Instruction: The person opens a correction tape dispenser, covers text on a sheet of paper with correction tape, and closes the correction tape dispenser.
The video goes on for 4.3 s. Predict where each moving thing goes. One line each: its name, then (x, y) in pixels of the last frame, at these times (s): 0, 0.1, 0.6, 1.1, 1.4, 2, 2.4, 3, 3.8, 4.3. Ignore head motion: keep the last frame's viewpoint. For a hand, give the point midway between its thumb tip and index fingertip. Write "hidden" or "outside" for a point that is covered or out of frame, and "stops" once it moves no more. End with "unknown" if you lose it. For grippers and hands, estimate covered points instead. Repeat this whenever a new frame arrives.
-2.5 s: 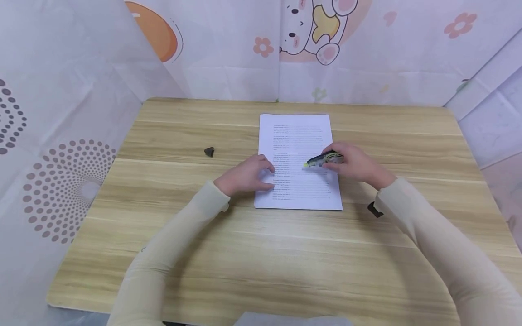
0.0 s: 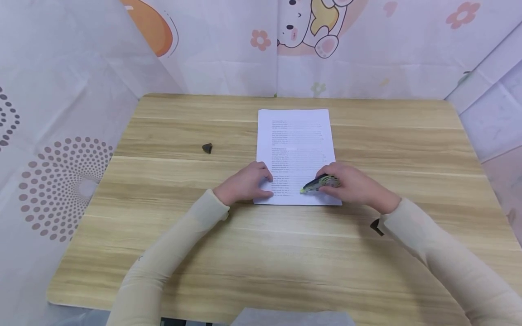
black and green correction tape dispenser: (321, 183) (321, 183) (314, 184) (312, 185) (309, 186) (313, 186) (318, 185) (325, 185) (328, 186) (330, 186)
right hand: (319, 187) (317, 187) (313, 187) (312, 188) (312, 188) (316, 188) (322, 189) (329, 189) stops

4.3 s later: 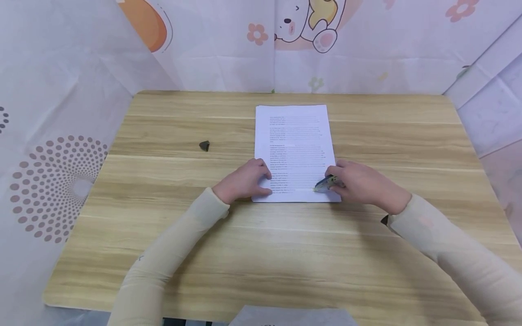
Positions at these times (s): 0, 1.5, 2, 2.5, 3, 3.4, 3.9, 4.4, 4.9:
black and green correction tape dispenser: (329, 183) (335, 176) (338, 172) (340, 169) (343, 167) (346, 167) (352, 166) stops
left hand: (268, 187) (268, 187) (263, 180) (247, 170) (228, 165) (216, 161) (199, 152) (194, 148) (195, 145)
right hand: (331, 186) (335, 180) (335, 174) (336, 171) (344, 165) (346, 161) (351, 158) (352, 161) (351, 162)

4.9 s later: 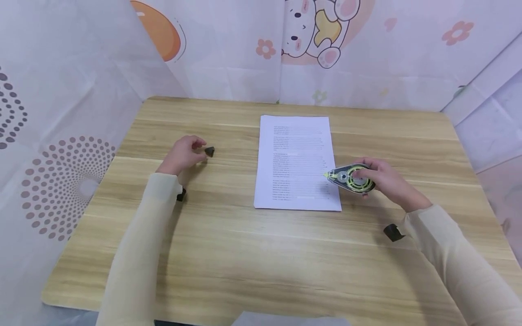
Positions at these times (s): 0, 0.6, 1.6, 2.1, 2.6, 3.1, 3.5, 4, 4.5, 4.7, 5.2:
black and green correction tape dispenser: (352, 178) (352, 178) (352, 178) (351, 177) (348, 176) (346, 175) (344, 174) (341, 173) (337, 172) (337, 171) (334, 171)
small dark dispenser cap: (210, 151) (210, 151) (211, 152) (219, 154) (224, 157) (231, 160) (238, 162) (243, 163) (249, 163) (252, 163) (257, 164)
left hand: (201, 150) (204, 150) (209, 154) (216, 157) (223, 160) (230, 163) (236, 165) (242, 166) (248, 167) (251, 167) (255, 168)
right hand: (352, 172) (353, 172) (353, 170) (353, 168) (351, 167) (347, 167) (345, 167) (342, 166) (338, 165) stops

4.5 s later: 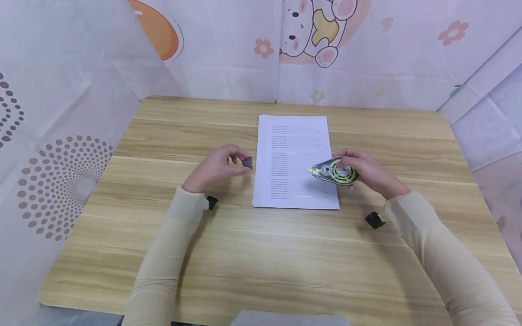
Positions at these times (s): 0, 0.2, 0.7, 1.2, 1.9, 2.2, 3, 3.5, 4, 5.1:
black and green correction tape dispenser: (335, 171) (334, 170) (331, 170) (329, 169) (325, 169) (322, 169) (318, 169) (315, 169) (313, 168) (310, 168)
small dark dispenser cap: (247, 162) (250, 162) (255, 163) (262, 165) (269, 165) (272, 165) (277, 167) (280, 168) (283, 168) (286, 167)
left hand: (246, 166) (249, 166) (254, 167) (261, 168) (269, 169) (272, 169) (277, 170) (280, 171) (283, 172) (287, 171)
right hand: (336, 163) (335, 163) (333, 163) (330, 162) (326, 162) (323, 162) (319, 162) (316, 162) (313, 162) (311, 161)

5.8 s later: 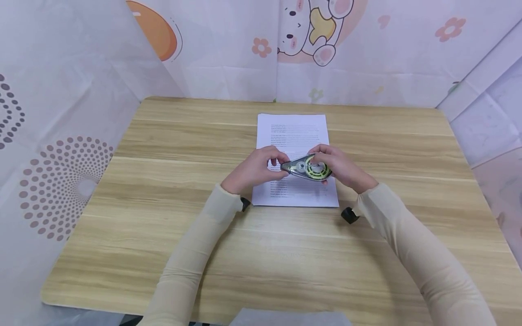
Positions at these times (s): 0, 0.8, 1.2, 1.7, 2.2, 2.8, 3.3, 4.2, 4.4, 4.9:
black and green correction tape dispenser: (309, 168) (308, 168) (308, 168) (309, 167) (316, 163) (318, 162) (324, 160) (335, 154) (340, 151) (351, 145)
small dark dispenser cap: (285, 167) (285, 166) (285, 166) (284, 164) (293, 158) (296, 156) (302, 152) (314, 144) (320, 139) (334, 132)
left hand: (287, 170) (286, 170) (286, 169) (284, 168) (277, 169) (274, 172) (272, 176) stops
right hand: (309, 160) (309, 160) (308, 160) (308, 160) (316, 156) (320, 154) (327, 151) (339, 147) (344, 144) (356, 139)

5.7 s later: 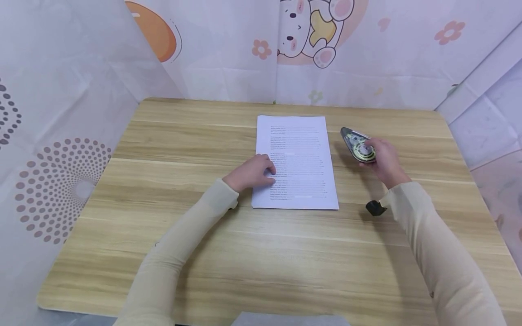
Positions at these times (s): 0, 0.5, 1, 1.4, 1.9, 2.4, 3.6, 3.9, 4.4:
black and green correction tape dispenser: (359, 146) (361, 145) (366, 144) stops
small dark dispenser cap: (345, 131) (348, 130) (355, 130) (358, 130) (361, 127) (362, 129) stops
right hand: (367, 140) (368, 139) (372, 139) (375, 139) (378, 137) (379, 137) (380, 141) stops

